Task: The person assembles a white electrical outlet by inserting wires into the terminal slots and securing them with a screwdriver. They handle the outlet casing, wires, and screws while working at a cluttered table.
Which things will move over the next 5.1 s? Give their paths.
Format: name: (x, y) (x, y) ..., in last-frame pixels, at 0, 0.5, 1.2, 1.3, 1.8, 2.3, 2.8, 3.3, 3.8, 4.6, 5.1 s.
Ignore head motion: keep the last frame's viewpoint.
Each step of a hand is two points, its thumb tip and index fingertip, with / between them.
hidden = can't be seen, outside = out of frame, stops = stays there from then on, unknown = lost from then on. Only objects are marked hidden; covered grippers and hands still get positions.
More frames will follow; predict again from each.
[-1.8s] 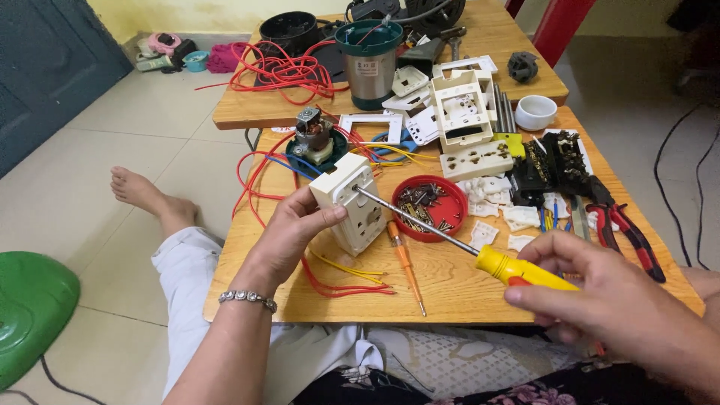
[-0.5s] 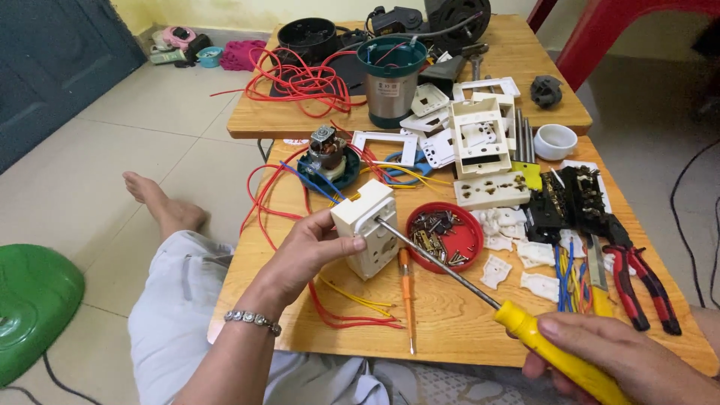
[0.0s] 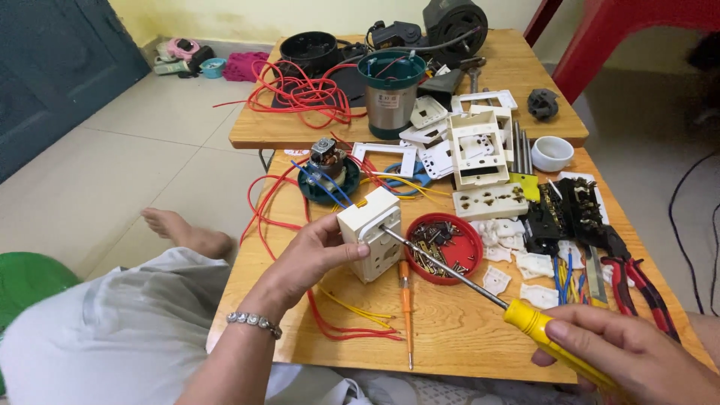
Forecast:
white outlet box with wires: (372, 234) (364, 236) (357, 241) (353, 238) (358, 234) (380, 250) (352, 234) (372, 230) (406, 262) (372, 253) (368, 251)
large yellow-handled screwdriver: (518, 313) (494, 335) (494, 380) (506, 369) (440, 304) (458, 285) (496, 274) (485, 332) stops
left hand: (364, 254)/(367, 224) (379, 254)/(343, 193) (362, 246)/(330, 190) (359, 241)/(325, 187) (363, 213)/(313, 176) (401, 265)/(379, 213) (349, 247)/(330, 208) (352, 241)/(327, 209) (397, 314)/(372, 230) (389, 269)/(344, 219) (395, 269)/(346, 223)
right hand: (558, 326)/(531, 334) (523, 354)/(512, 355) (499, 371)/(497, 368) (512, 365)/(497, 361) (399, 268)/(421, 242) (438, 266)/(455, 254) (506, 281)/(519, 250) (426, 256)/(418, 247) (412, 280)/(435, 226) (379, 280)/(394, 247) (376, 285)/(398, 249)

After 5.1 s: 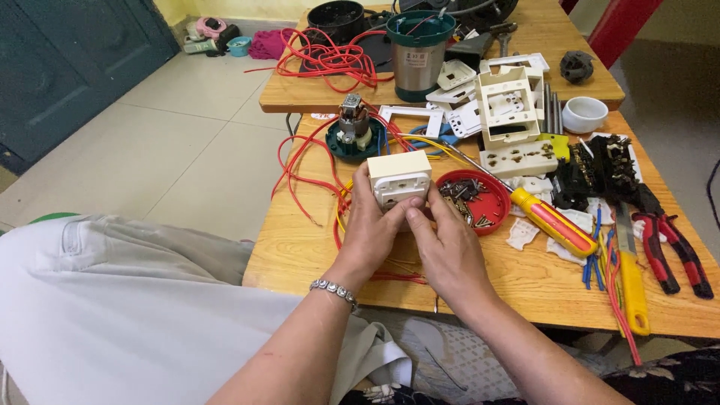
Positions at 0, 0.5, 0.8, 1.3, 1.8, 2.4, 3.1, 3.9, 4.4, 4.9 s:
white outlet box with wires: (399, 183) (398, 184) (401, 190) (404, 186) (408, 189) (417, 191) (376, 177) (386, 179) (392, 183) (397, 182)
left hand: (424, 201)/(377, 160) (422, 202)/(376, 162) (425, 205)/(384, 167) (427, 204)/(388, 168) (431, 209)/(389, 163) (407, 215)/(407, 148) (391, 183)/(353, 143) (399, 186)/(363, 147) (406, 203)/(378, 166) (407, 208)/(383, 171)
right hand: (408, 207)/(428, 183) (410, 214)/(427, 184) (478, 212)/(477, 201) (476, 205)/(470, 204) (472, 206)/(473, 202) (470, 210)/(470, 208) (479, 201)/(477, 188) (409, 177)/(412, 165) (412, 188)/(414, 179) (422, 177)/(422, 204)

